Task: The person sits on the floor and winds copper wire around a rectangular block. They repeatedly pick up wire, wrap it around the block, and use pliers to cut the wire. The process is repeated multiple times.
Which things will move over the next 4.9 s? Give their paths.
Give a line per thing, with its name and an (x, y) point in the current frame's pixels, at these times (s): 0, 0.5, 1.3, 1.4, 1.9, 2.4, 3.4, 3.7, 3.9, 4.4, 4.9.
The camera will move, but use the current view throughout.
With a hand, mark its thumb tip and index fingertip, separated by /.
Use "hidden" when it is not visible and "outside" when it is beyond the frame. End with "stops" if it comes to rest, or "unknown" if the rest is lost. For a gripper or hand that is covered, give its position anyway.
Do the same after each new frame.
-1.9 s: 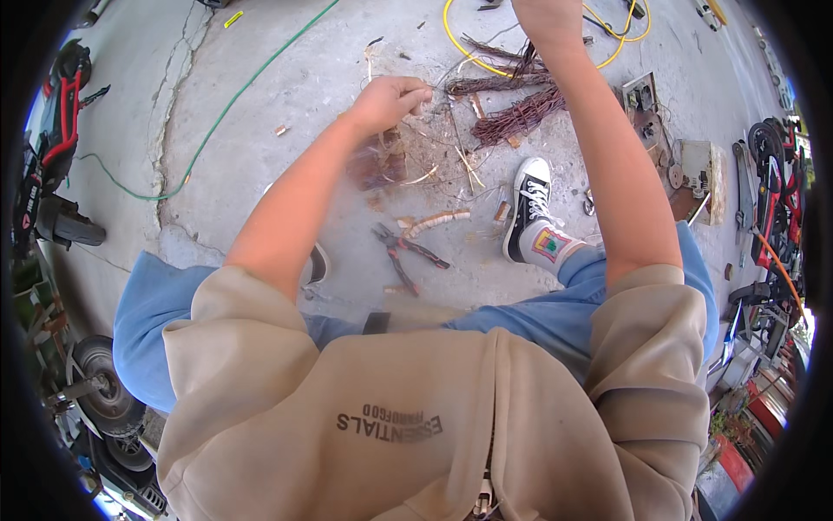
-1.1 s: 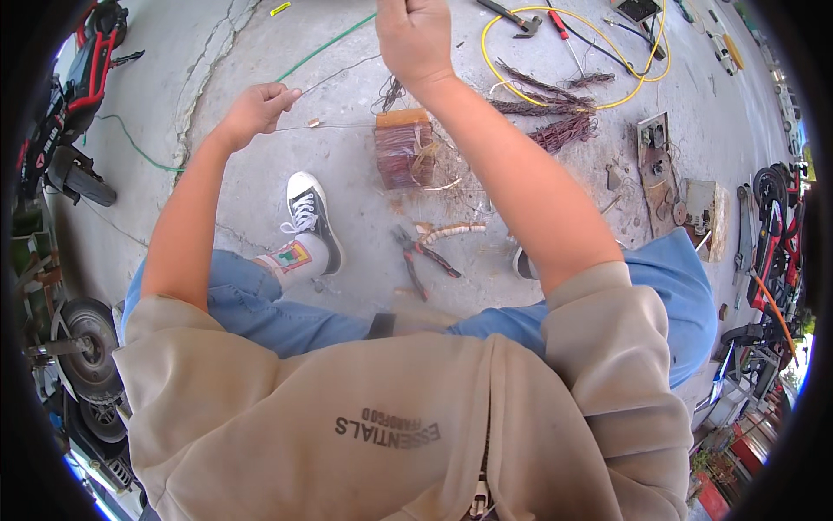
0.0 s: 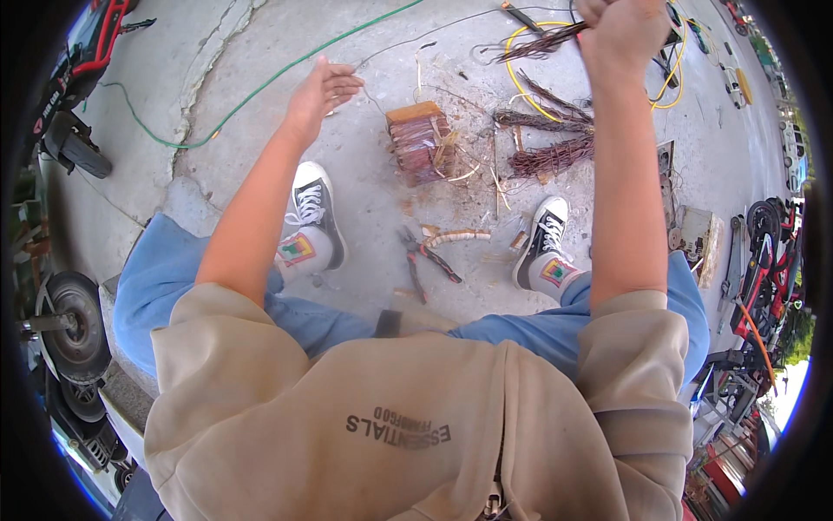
rectangular block with copper windings: (420, 141) (420, 141) (420, 141) (420, 141) (422, 149) (415, 140) (436, 155) (433, 154) (434, 155) (436, 165) (436, 171)
folded bundle of copper wire: (562, 36) (654, 78) (474, 55) (388, 48) (315, 142) (312, 121) (348, 173) (362, 202) (375, 169) (358, 160) (384, 174)
left hand: (322, 57)/(354, 72) (441, 89)/(444, 94) (403, 88)/(388, 84) (312, 84)/(299, 90) (288, 154)/(261, 151) (274, 127)/(261, 139) (310, 186)/(313, 156) (393, 159)/(381, 182) (384, 142)/(375, 164) (360, 154)/(349, 138) (392, 177)/(385, 184)

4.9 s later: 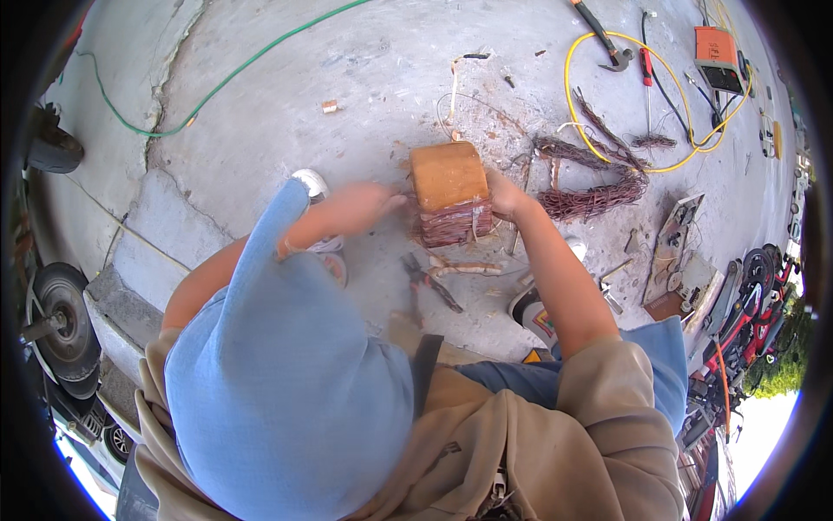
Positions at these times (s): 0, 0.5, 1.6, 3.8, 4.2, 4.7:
folded bundle of copper wire: (391, 193) hidden (498, 184) (416, 69) (333, 139) (274, 142)
left hand: (400, 202)/(390, 202) (445, 207)/(452, 186) (400, 173)/(400, 160) (450, 79)/(412, 132) (346, 150)/(336, 171) (316, 138)/(313, 155)
right hand: (457, 193)/(448, 177) (449, 189)/(440, 180) (502, 184)/(516, 181) (429, 220)/(441, 194) (433, 248)/(444, 231) (488, 175)/(477, 184)

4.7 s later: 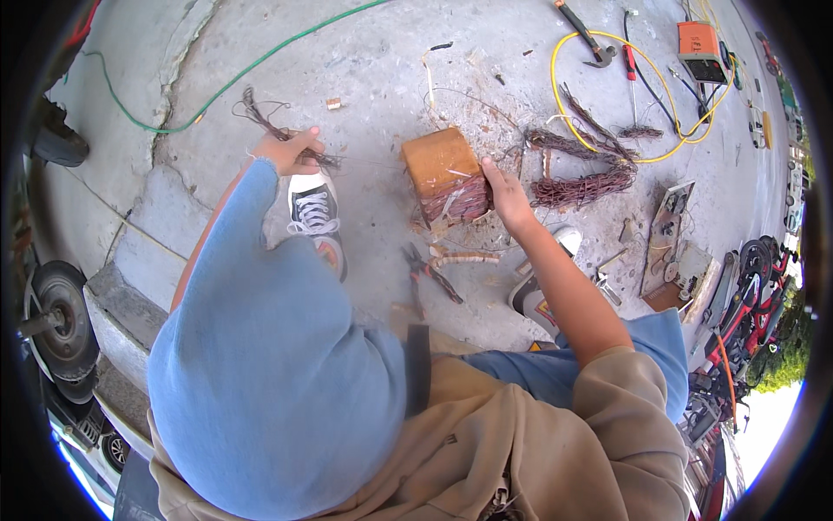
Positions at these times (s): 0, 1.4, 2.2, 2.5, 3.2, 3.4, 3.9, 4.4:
rectangular block with copper windings: (446, 176) (444, 181) (457, 197) stops
folded bundle of copper wire: (282, 134) (380, 179) hidden (740, 199) (374, 159) (307, 210) (218, 204) (350, 183)
left hand: (322, 129)/(318, 148) (405, 181)/(413, 181) (511, 177)/(505, 163) (537, 93)/(488, 126) (40, 368)/(105, 376) (84, 416)/(134, 407) (335, 269)/(303, 221) (343, 192)/(323, 194)
right hand: (482, 163)/(472, 174) (458, 181)/(452, 177) unknown

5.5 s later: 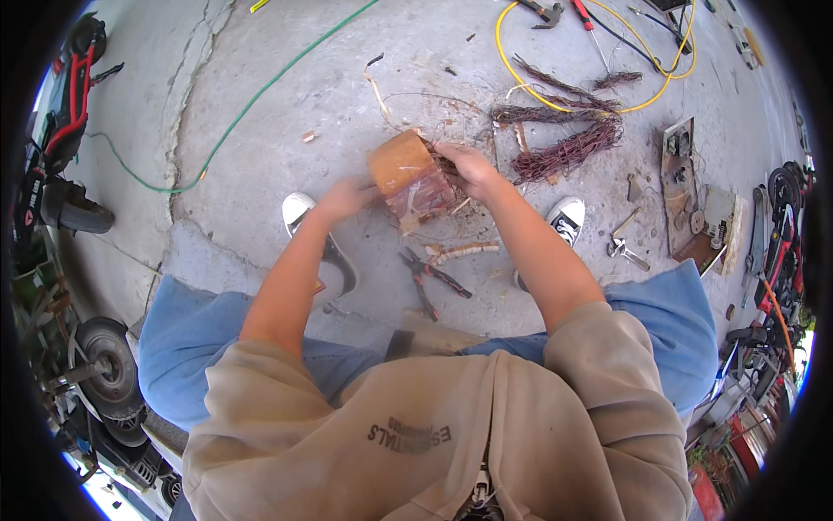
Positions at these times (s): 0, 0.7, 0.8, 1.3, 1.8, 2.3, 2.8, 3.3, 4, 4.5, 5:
folded bundle of copper wire: (442, 163) (459, 132) (457, 133) (456, 139) (666, 74) (718, 78) (373, 184) (337, 176) (375, 184) (438, 148) (447, 159)
left hand: (377, 194)/(378, 195) (356, 168)/(350, 165) (344, 152)/(339, 149) (431, 192)/(395, 141) (437, 206)/(405, 145) (341, 143)/(347, 168) (280, 200)/(272, 183) (334, 203)/(323, 207) (371, 192)/(367, 188) (374, 194)/(377, 189) (378, 185)/(386, 179)
right hand: (436, 145)/(429, 149) (467, 109)/(463, 130) (472, 109)/(465, 127) (485, 111)/(468, 121) (706, 34)/(699, 45) unknown

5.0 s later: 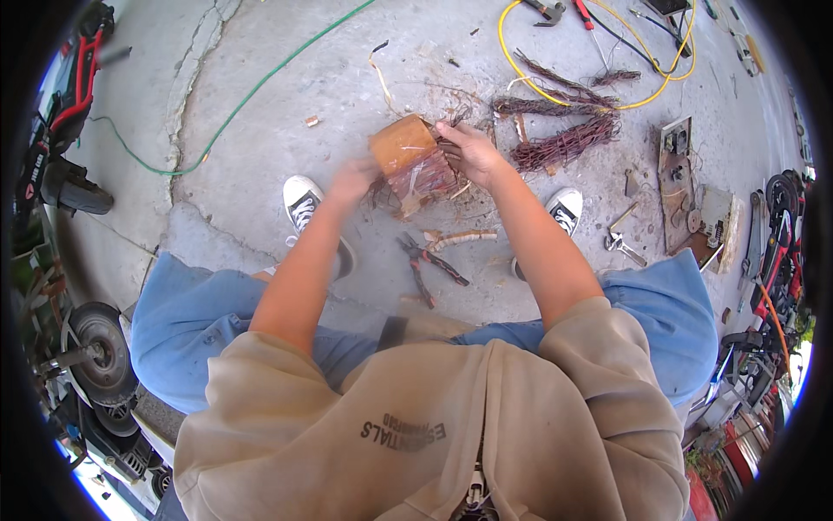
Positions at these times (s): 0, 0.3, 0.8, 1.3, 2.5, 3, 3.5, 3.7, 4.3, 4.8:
rectangular block with copper windings: (411, 162) (408, 165) (416, 182) (416, 182) (416, 182) (416, 182) (416, 182) (416, 182) (416, 182) (398, 168)
folded bundle of copper wire: (449, 146) (441, 136) (585, 63) (789, 142) (236, 241) (235, 240) (361, 106) (407, 117) (360, 172) (364, 124)
left hand: (379, 170)/(388, 165) (382, 166)/(389, 159) (344, 129)/(344, 124) (451, 50)/(441, 78) (178, 269)/(202, 268) (214, 304)/(192, 277) (381, 172)/(397, 140) (393, 161)/(396, 158) (353, 192)/(332, 192) (366, 146)/(342, 154)
right hand: (437, 124)/(437, 128) (428, 112)/(431, 119) (617, 35)/(631, 46) unknown

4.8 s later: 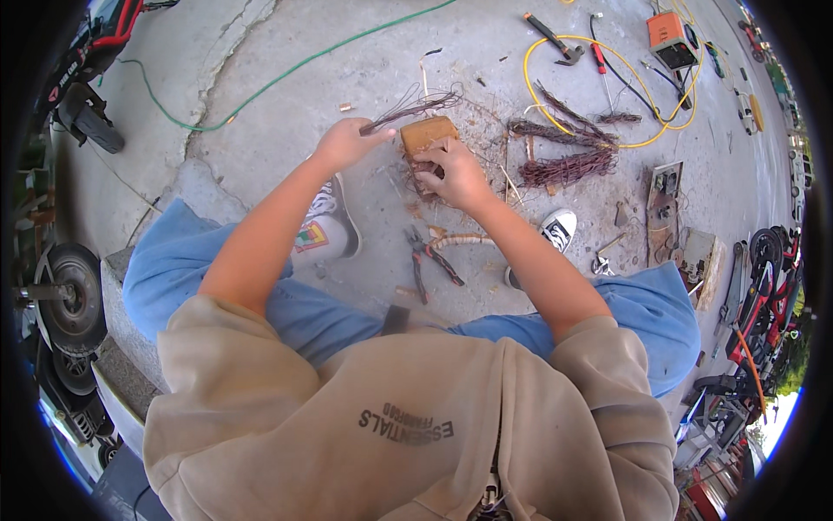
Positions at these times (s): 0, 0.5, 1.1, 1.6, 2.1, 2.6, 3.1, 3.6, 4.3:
folded bundle of copper wire: (397, 116) (382, 117) (369, 163) (367, 173) (392, 169) (459, 143) (472, 144) (563, 79) (504, 134)
left hand: (396, 135)/(369, 141) (369, 133)/(357, 143) (357, 177)/(338, 196) (361, 179)/(345, 175) (395, 178)/(395, 167) (404, 184)/(407, 172) (393, 176)/(390, 182) (399, 125)/(389, 126) (445, 147)/(427, 119)
right hand: (422, 175)/(423, 159) (424, 180)/(425, 171) (452, 155)/(449, 152) (451, 150)/(452, 162) (459, 149)/(456, 164) (447, 134)/(442, 144) (457, 136)/(448, 148) (559, 64)/(548, 86) (515, 142)/(524, 141)

